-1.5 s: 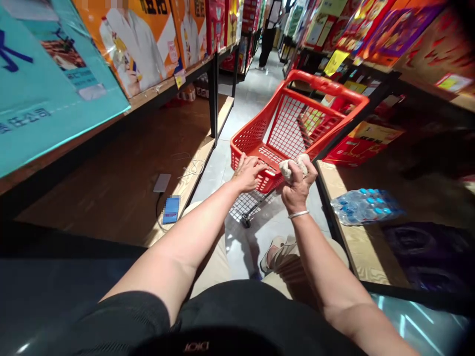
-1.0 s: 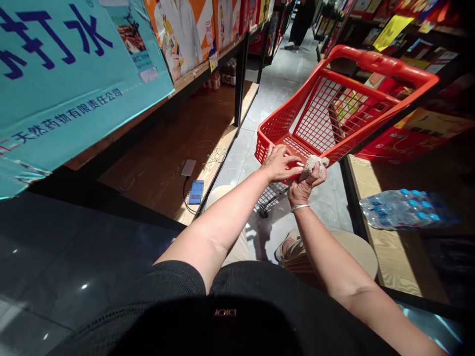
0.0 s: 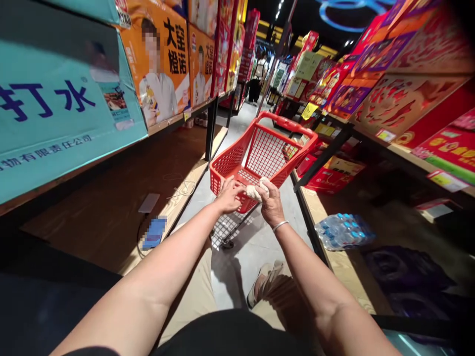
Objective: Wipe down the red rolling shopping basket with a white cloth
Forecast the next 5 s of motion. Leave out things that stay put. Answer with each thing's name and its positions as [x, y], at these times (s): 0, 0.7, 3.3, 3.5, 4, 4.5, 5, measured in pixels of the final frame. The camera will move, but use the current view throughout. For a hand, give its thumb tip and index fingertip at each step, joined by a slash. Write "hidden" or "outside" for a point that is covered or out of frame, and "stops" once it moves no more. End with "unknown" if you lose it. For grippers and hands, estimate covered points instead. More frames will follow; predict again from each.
red rolling shopping basket: [254, 163] [248, 163] [250, 166] [250, 165] [259, 167] [268, 174] [268, 175]
white cloth: [255, 191] [249, 183] [249, 202] [249, 199] [247, 192] [317, 171] [275, 188]
left hand: [237, 202]/[247, 192] [228, 205]/[238, 192] [252, 191]/[242, 182] [243, 189]/[238, 181] [237, 197]/[241, 183] [236, 187]/[241, 182] [239, 186]/[240, 182]
right hand: [262, 196]/[254, 188] [251, 187]/[245, 177] [242, 212]/[242, 196] [249, 207]/[250, 194] [250, 195]/[250, 184] [319, 176]/[318, 166] [273, 198]/[271, 188]

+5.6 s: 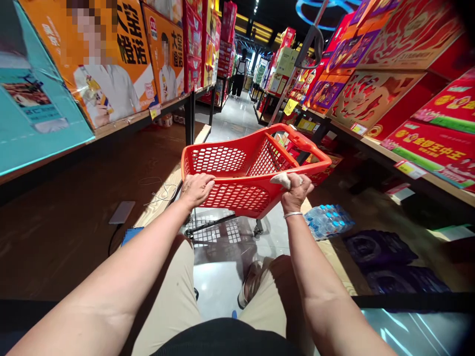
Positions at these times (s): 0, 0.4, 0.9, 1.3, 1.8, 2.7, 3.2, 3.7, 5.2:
red rolling shopping basket: [248, 175] [246, 173] [241, 175] [237, 175] [239, 176] [229, 172] [227, 176] [224, 178] [233, 177]
white cloth: [282, 180] [259, 203] [252, 206] [307, 167] [275, 173] [289, 168] [269, 164] [279, 164] [268, 179]
left hand: [213, 182]/[215, 180] [210, 180]/[211, 179] [202, 173]/[198, 180] [232, 185]/[231, 173] [229, 182]/[230, 176] [249, 183]/[247, 170] [241, 199]/[241, 180] [237, 201]/[237, 182] [263, 219]/[255, 195]
right hand: [286, 187]/[284, 176] [262, 211]/[259, 202] [259, 213]/[252, 203] [307, 175]/[311, 159] [280, 180]/[275, 170] [287, 174]/[281, 172] [257, 160]/[262, 159] [276, 148]/[278, 148] [263, 190]/[261, 187]

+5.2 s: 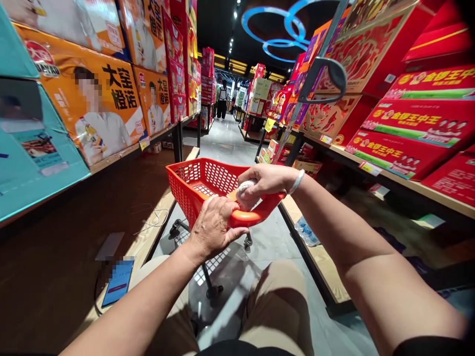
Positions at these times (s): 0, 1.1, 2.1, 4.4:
red rolling shopping basket: [217, 194] [226, 198] [224, 192] [223, 193]
white cloth: [246, 192] [270, 197] [273, 186] hidden
left hand: [246, 228]/[238, 208] [190, 203]/[194, 201] [222, 194]/[216, 178] [235, 203]/[226, 197]
right hand: [242, 202]/[242, 199] [264, 210]/[261, 215] [275, 185]/[274, 186] unknown

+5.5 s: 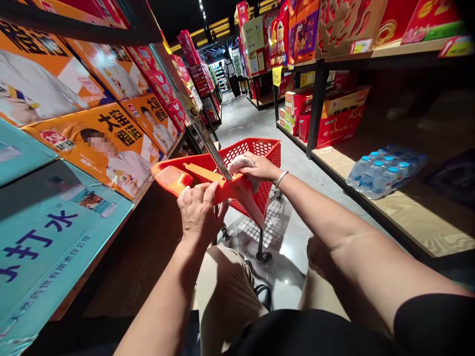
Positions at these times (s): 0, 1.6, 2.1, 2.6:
red rolling shopping basket: [232, 176] [265, 208] [261, 211] [258, 211]
white cloth: [241, 165] hidden [226, 153] [242, 189]
left hand: [226, 200]/[217, 181] [215, 177]/[201, 154] [217, 178]/[210, 155] [221, 174]/[216, 160]

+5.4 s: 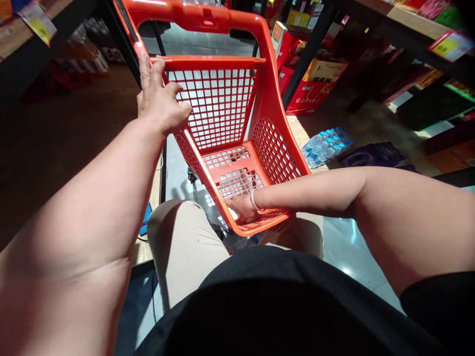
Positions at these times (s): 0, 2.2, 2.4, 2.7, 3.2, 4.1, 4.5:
red rolling shopping basket: [226, 133] [227, 163] [231, 162] [231, 148] [235, 132] [238, 113] [244, 105]
white cloth: hidden hidden hidden [221, 177] [251, 181] [288, 95] [253, 67]
left hand: [191, 110]/[186, 91] [173, 102]/[170, 80] [173, 100]/[172, 80] [174, 97]/[173, 80] [178, 92]/[165, 73] [183, 98]/[168, 80] [202, 109]/[193, 82]

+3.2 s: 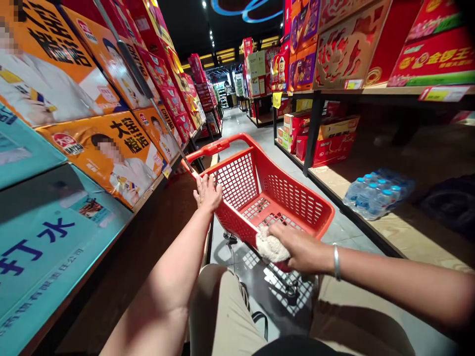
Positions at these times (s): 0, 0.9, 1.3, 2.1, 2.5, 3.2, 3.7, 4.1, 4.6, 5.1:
red rolling shopping basket: [258, 200] [255, 189] [256, 186] [252, 185] [249, 187] [252, 183] [250, 188] [253, 184] [252, 187] [253, 182]
white cloth: [270, 245] [288, 171] [257, 165] [245, 186] [239, 188] [232, 179] [277, 183] [232, 187] [283, 183] [254, 208]
left hand: [219, 185]/[213, 176] [220, 190]/[213, 182] [229, 195]/[224, 182] [227, 204]/[219, 185] [221, 203]/[218, 186] [221, 201]/[214, 185] [220, 201]/[215, 185] [221, 202]/[216, 185] [222, 198]/[215, 184] [246, 196]/[245, 174]
right hand: [287, 261]/[268, 242] [280, 180]/[282, 166] [251, 169]/[255, 156] [243, 196]/[236, 179] [238, 195]/[228, 186] [228, 189]/[225, 176] [278, 189]/[268, 184] [235, 193]/[224, 183] [286, 190]/[276, 180] [247, 215]/[241, 213]

